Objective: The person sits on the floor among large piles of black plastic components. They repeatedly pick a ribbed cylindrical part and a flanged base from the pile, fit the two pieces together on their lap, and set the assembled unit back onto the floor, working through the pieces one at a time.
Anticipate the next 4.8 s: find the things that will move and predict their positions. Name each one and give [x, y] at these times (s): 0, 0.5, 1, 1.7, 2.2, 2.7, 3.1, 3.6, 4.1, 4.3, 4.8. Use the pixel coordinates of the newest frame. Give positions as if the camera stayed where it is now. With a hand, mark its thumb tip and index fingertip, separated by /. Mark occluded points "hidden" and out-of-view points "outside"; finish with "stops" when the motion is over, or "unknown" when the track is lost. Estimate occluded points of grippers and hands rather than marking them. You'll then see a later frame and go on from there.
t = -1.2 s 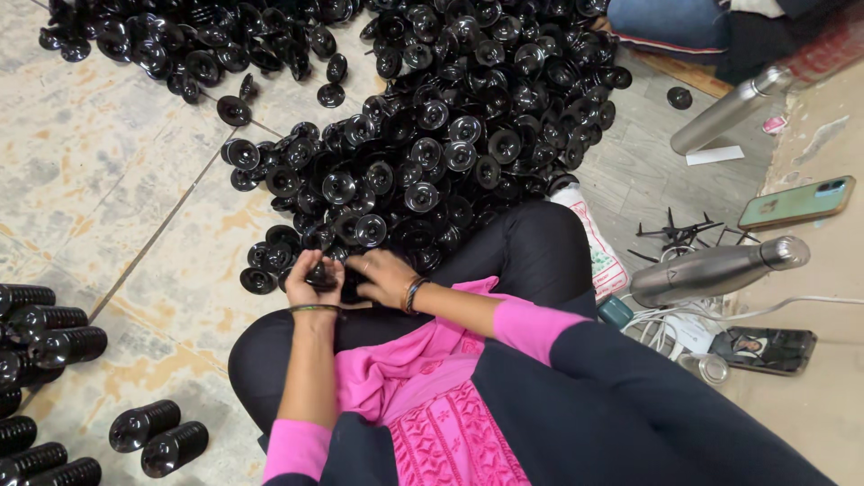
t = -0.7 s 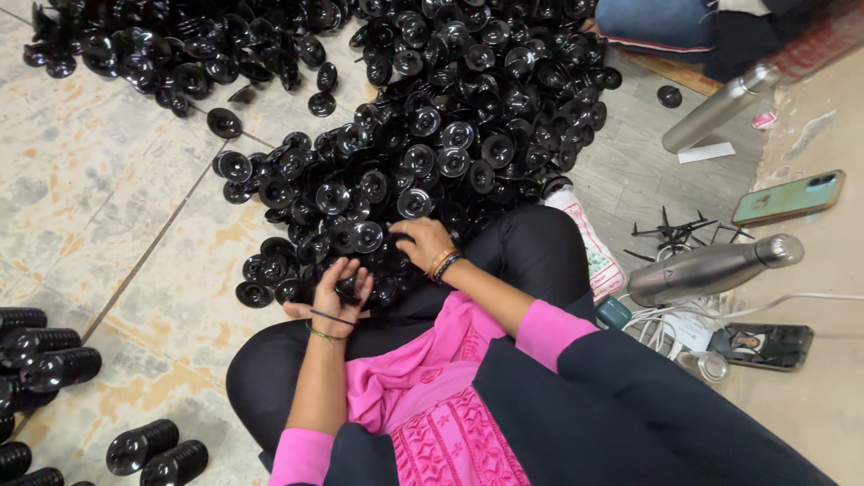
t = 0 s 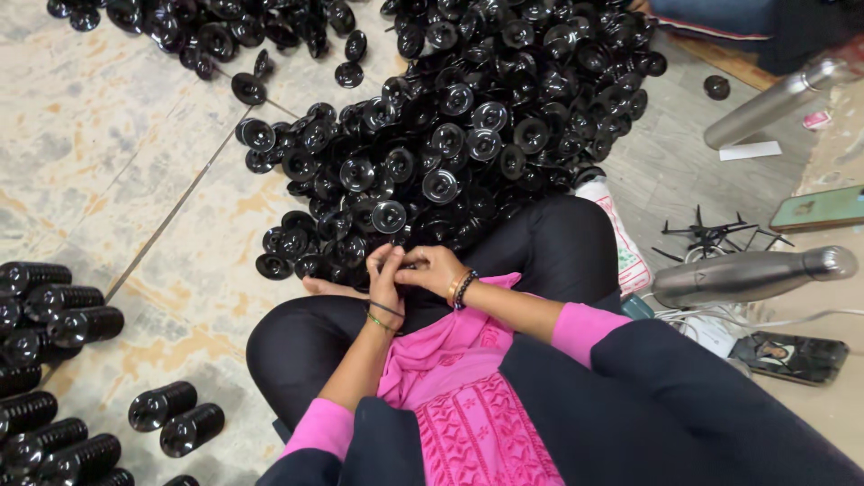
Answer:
ribbed stack of black plastic discs: [402, 270] [372, 251] [398, 252] [364, 244] [379, 244] [389, 249] [396, 240] [384, 239] [375, 245] [391, 245] [395, 243]
black flanged plastic disc: hidden [405, 161] [409, 241] hidden hidden hidden hidden hidden hidden hidden hidden
black flanged plastic disc: hidden hidden hidden [363, 174] [407, 202] [396, 217] [417, 234] [405, 234] hidden hidden hidden
black flanged plastic disc: hidden hidden hidden hidden hidden hidden hidden hidden [400, 207] [399, 212] [417, 237]
left hand: [396, 255]/[390, 247] [366, 226]/[360, 224] [386, 230]/[393, 225] [351, 224]/[342, 227] [365, 223]/[365, 222] [383, 229]/[383, 223] [410, 237]/[397, 222] [401, 237]/[388, 222] [362, 223]/[355, 221] [380, 225]/[375, 218] [411, 245]/[396, 230]
right hand: [398, 277]/[397, 266] [401, 160]/[416, 150] [417, 261]/[417, 252] [359, 181]/[356, 157] [416, 208]/[415, 196] [410, 229]/[404, 224] [427, 226]/[426, 232] [410, 226]/[412, 235] [397, 217]/[397, 206] [401, 222]/[402, 208] [417, 225]/[417, 231]

